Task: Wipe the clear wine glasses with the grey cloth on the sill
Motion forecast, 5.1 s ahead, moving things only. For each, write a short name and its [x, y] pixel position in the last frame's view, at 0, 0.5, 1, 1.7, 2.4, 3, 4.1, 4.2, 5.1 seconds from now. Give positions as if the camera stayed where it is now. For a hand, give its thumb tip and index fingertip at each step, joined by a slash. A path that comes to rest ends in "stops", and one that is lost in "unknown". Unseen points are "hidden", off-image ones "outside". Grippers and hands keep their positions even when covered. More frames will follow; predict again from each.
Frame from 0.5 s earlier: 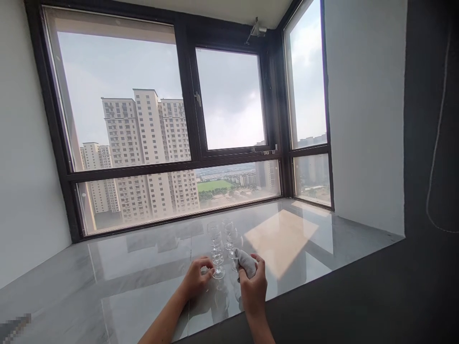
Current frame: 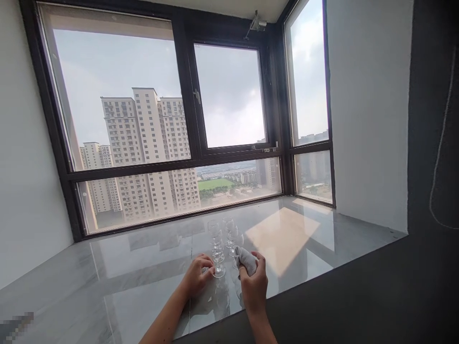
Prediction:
clear wine glass: [218, 261] [216, 259] [157, 246] [158, 249] [160, 245] stops
clear wine glass: [217, 242] [217, 242] [217, 242] [217, 242] [217, 242] [193, 246] [157, 255] stops
clear wine glass: [215, 231] [215, 231] [215, 231] [215, 231] [215, 231] [215, 231] [215, 234] [216, 233] [146, 269]
left hand: [215, 269]/[216, 277] [218, 279]/[225, 276] [163, 263]/[164, 257] [164, 260]/[164, 262] [210, 274]/[216, 267] [197, 278]/[199, 262] [223, 258]/[219, 246] [224, 258]/[219, 246] [154, 297]/[153, 282]

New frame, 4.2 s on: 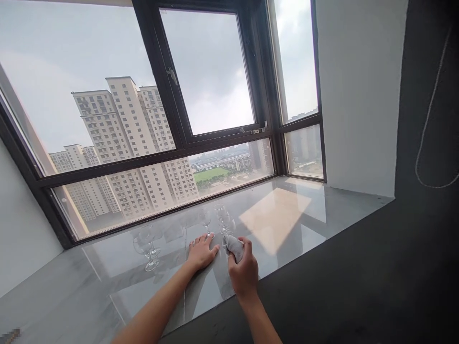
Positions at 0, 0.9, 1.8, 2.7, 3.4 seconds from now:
clear wine glass: [206, 223] [134, 269] [129, 270] stops
left hand: [218, 246]/[213, 235] [148, 295]/[148, 280] [176, 287]/[181, 285] [222, 241]/[222, 236] [225, 250]/[228, 249]

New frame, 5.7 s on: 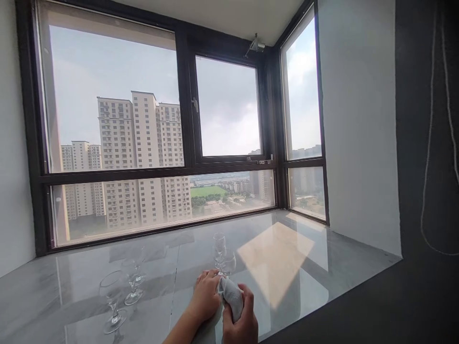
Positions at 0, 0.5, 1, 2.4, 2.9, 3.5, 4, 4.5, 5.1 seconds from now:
clear wine glass: [220, 263] [214, 264] [202, 260] [164, 257] stops
left hand: [219, 292]/[226, 280] [214, 281]/[217, 278] [207, 280]/[208, 275] [170, 271]/[168, 268] [167, 271]/[167, 268] [176, 270]/[172, 264] [210, 291]/[215, 277] [213, 299]/[226, 290] [223, 303]/[232, 306]

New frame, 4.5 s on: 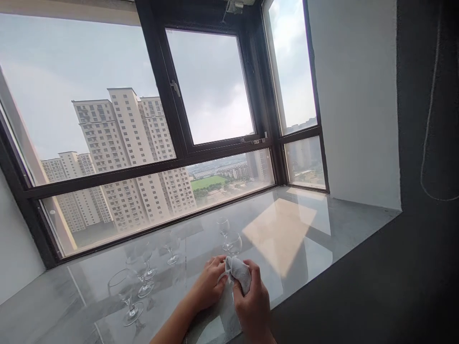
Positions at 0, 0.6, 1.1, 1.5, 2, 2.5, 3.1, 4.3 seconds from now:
clear wine glass: [233, 252] [233, 254] [218, 259] [178, 258] [167, 260] [162, 262] [160, 267] [160, 267]
clear wine glass: [224, 233] [224, 233] [224, 233] [224, 233] [224, 233] [224, 233] [224, 233] [158, 281]
left hand: [224, 281]/[235, 271] [234, 283]/[243, 285] [231, 281]/[234, 280] [192, 273]/[191, 269] [182, 274]/[176, 271] [176, 279]/[172, 274] [215, 270]/[217, 263] [171, 316]/[166, 295]

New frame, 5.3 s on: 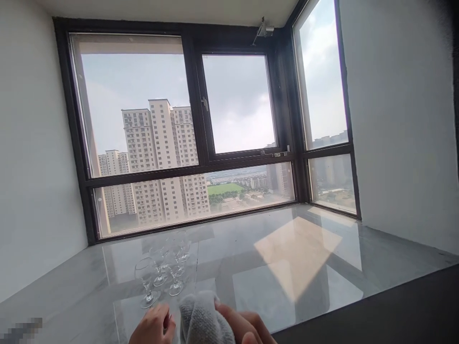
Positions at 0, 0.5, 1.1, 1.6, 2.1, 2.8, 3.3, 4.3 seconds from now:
grey cloth: hidden hidden [222, 290] [227, 288] [234, 277] [260, 270] [246, 268] [244, 268]
clear wine glass: [174, 273] [174, 273] [175, 273] [188, 274] [229, 260] [237, 272] [228, 265] [222, 259]

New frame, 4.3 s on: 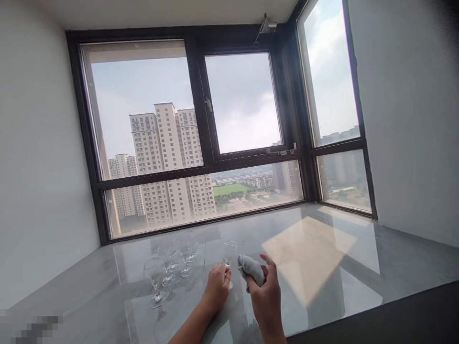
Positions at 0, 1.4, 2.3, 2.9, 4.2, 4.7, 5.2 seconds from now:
grey cloth: [252, 269] [262, 276] [258, 279] [258, 280] [264, 281] [258, 282] [259, 278]
clear wine glass: [184, 259] [184, 259] [184, 259] [185, 258] [237, 265] [238, 273] [237, 273]
clear wine glass: [229, 260] [246, 243] stops
left hand: [228, 271]/[231, 276] [241, 284]/[244, 276] [193, 259]/[186, 250] [190, 257]/[182, 253] [228, 272]/[228, 276] [226, 276]/[229, 275] [223, 273]/[227, 276]
right hand: [250, 272]/[260, 256] [262, 280]/[269, 263] [258, 280]/[266, 266] [258, 283]/[265, 266] [265, 286]/[270, 271] [259, 285]/[263, 269] [261, 285]/[265, 267]

